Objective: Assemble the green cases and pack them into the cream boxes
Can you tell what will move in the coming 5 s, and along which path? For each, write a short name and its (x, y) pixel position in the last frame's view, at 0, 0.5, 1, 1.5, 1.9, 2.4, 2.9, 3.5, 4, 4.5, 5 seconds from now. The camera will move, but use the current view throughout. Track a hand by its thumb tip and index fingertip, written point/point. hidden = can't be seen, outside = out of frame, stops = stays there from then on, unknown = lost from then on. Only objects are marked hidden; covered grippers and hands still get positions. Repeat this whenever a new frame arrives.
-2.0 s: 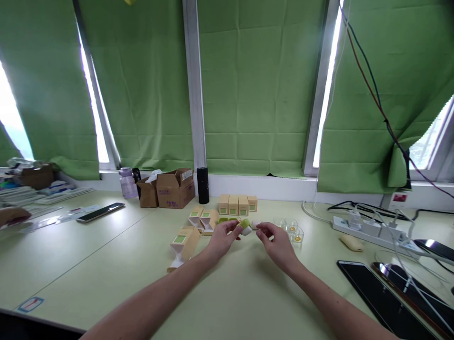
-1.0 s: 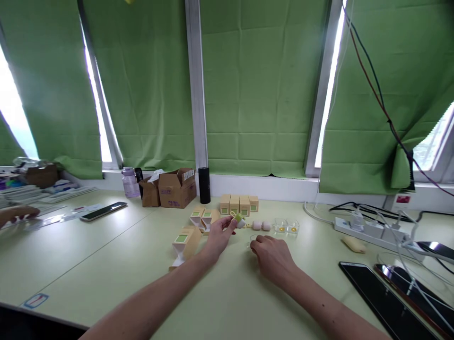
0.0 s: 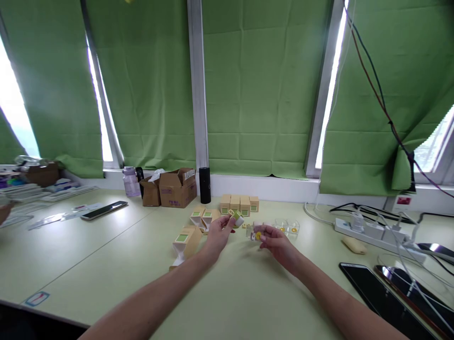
green case top with white insert: (238, 220) (238, 220) (240, 219) (244, 222) (245, 225) (247, 228) (248, 228) (250, 226) (250, 227) (256, 228) (248, 229)
left hand: (238, 217)/(239, 222) (237, 217)/(239, 221) (240, 219)/(240, 219) (244, 223)/(243, 220) (246, 225)/(245, 222) (248, 230)/(245, 224) (249, 233)/(245, 225) (251, 236)/(245, 223) (248, 232)/(246, 224) (245, 228)/(246, 224) (252, 238)/(247, 220)
right hand: (259, 237)/(255, 230) (265, 231)/(259, 223) (258, 242)/(258, 223) (256, 237)/(255, 227) (256, 239)/(253, 231) (256, 239)/(253, 231) (255, 239)/(253, 230) (257, 234)/(255, 219) (258, 231)/(253, 221) (265, 227)/(259, 225) (255, 237)/(260, 220)

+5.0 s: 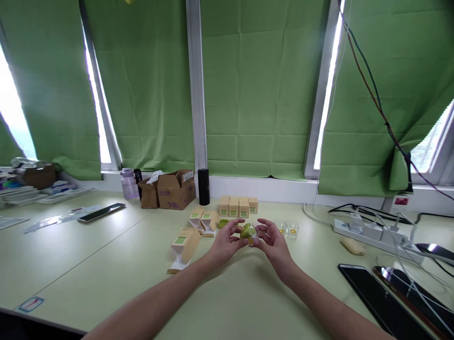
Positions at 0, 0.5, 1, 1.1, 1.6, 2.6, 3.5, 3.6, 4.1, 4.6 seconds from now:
green case top with white insert: (246, 231) (245, 231) (245, 238) (245, 240) (245, 242) (246, 242) hidden hidden hidden hidden
clear case base with yellow centre: (251, 235) (252, 233) (245, 248) (245, 250) (245, 252) stops
cream box with green label: (185, 245) (185, 245) (185, 245) (185, 245) (185, 245) (186, 252) (264, 215) (266, 216) (255, 233) (250, 235)
left hand: (251, 240)/(246, 222) (249, 243)/(247, 224) (246, 248)/(246, 235) (247, 250)/(247, 237) (246, 253)/(246, 239) (198, 239)/(195, 221) (253, 230)/(261, 214) (257, 233)/(265, 216) (238, 229)/(249, 210) (233, 234)/(241, 231)
right hand: (253, 239)/(258, 222) (258, 242)/(261, 221) (267, 243)/(263, 225) (267, 244)/(263, 226) (266, 245)/(261, 228) (264, 240)/(261, 228) (257, 229)/(257, 224) (260, 228)/(259, 224) (263, 243)/(259, 222) (263, 246)/(251, 235)

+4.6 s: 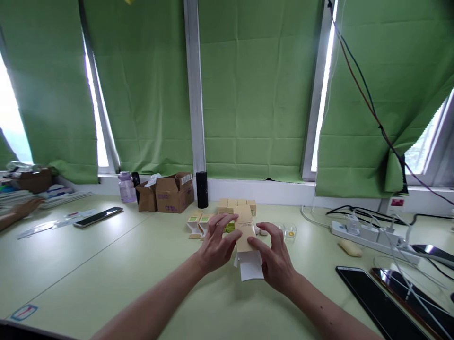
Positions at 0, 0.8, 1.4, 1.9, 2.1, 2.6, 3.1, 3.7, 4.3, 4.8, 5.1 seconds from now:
cream box with green label: (246, 238) (243, 224) (244, 228) (248, 229) (248, 229) (244, 231) (246, 230) (248, 231) (251, 230) (246, 229) (245, 230)
left hand: (231, 237)/(238, 234) (238, 227)/(230, 211) (240, 228)/(235, 221) (243, 238)/(238, 219) (245, 244)/(244, 224) (242, 236)/(242, 224) (242, 237)/(243, 225) (244, 241)/(244, 227) (255, 263)/(246, 218) (245, 244)/(242, 220) (243, 241)/(240, 221)
right hand: (260, 249)/(248, 238) (258, 245)/(258, 227) (256, 245)/(251, 228) (259, 237)/(254, 223) (259, 237)/(253, 223) (254, 241)/(251, 224) (253, 240)/(251, 225) (255, 238)/(252, 227) (258, 234)/(256, 222) (257, 238)/(253, 224) (255, 240)/(251, 225)

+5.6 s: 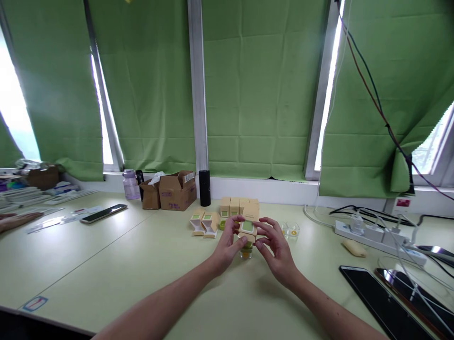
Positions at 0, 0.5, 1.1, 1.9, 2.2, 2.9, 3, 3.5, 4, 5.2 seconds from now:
green case top with white insert: (248, 246) (248, 246) (248, 246) (248, 246) (248, 246) (248, 246) (248, 246) (247, 244) (259, 241) (263, 231)
clear case base with yellow centre: (246, 254) (246, 254) (246, 254) (246, 254) (246, 254) (246, 254) (246, 254) (246, 252) (259, 250) (262, 239)
cream box with green label: (248, 228) (249, 227) (249, 226) (250, 221) (252, 213) (237, 217) (235, 218) (236, 225) (245, 244) (247, 248)
right hand: (258, 241)/(254, 224) (256, 240)/(254, 224) (257, 238)/(254, 225) (258, 236)/(255, 221) (255, 241)/(252, 222) (252, 257)/(242, 238) (252, 253)/(243, 238) (255, 253)/(250, 235) (265, 248)/(260, 236) (266, 235)/(264, 231)

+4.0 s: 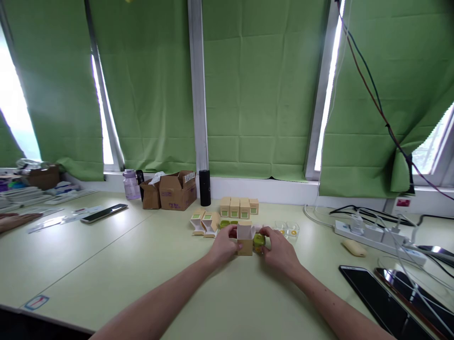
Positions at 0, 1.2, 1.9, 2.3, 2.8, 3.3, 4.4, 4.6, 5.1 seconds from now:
green case top with white insert: (259, 240) (262, 231) (256, 229) (257, 231) (254, 238) (249, 243) stops
clear case base with yellow centre: (259, 249) (262, 238) (253, 237) (253, 237) (251, 244) hidden hidden hidden hidden
cream box with green label: (245, 244) (247, 248) (250, 252) stops
left hand: (241, 248)/(242, 230) (235, 237)/(243, 224) (240, 240)/(248, 227) (238, 242)/(247, 226) (237, 243)/(246, 226) (237, 243)/(246, 225) (237, 242)/(246, 225) (236, 241)/(245, 225) (237, 236)/(245, 225)
right hand: (265, 247)/(260, 235) (266, 235)/(264, 231) (258, 238)/(257, 223) (260, 240)/(257, 226) (259, 247)/(254, 235) (256, 244)/(252, 244) (257, 235)/(250, 238) (263, 229)/(257, 230) (262, 230)/(260, 230)

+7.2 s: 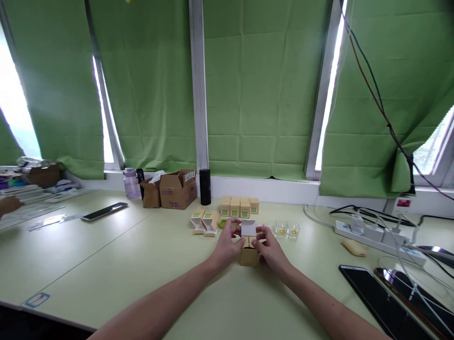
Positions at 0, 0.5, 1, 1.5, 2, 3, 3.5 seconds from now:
left hand: (245, 240)/(241, 224) (246, 239)/(245, 233) (245, 240)/(243, 239) (242, 240)/(244, 238) (243, 240)/(245, 241) (241, 249)/(243, 252) (243, 251)/(241, 254)
right hand: (252, 240)/(255, 232) (251, 240)/(255, 231) (255, 239)/(255, 231) (257, 241)/(255, 242) (257, 243)/(255, 245) (259, 248)/(257, 253) (260, 251)/(257, 255)

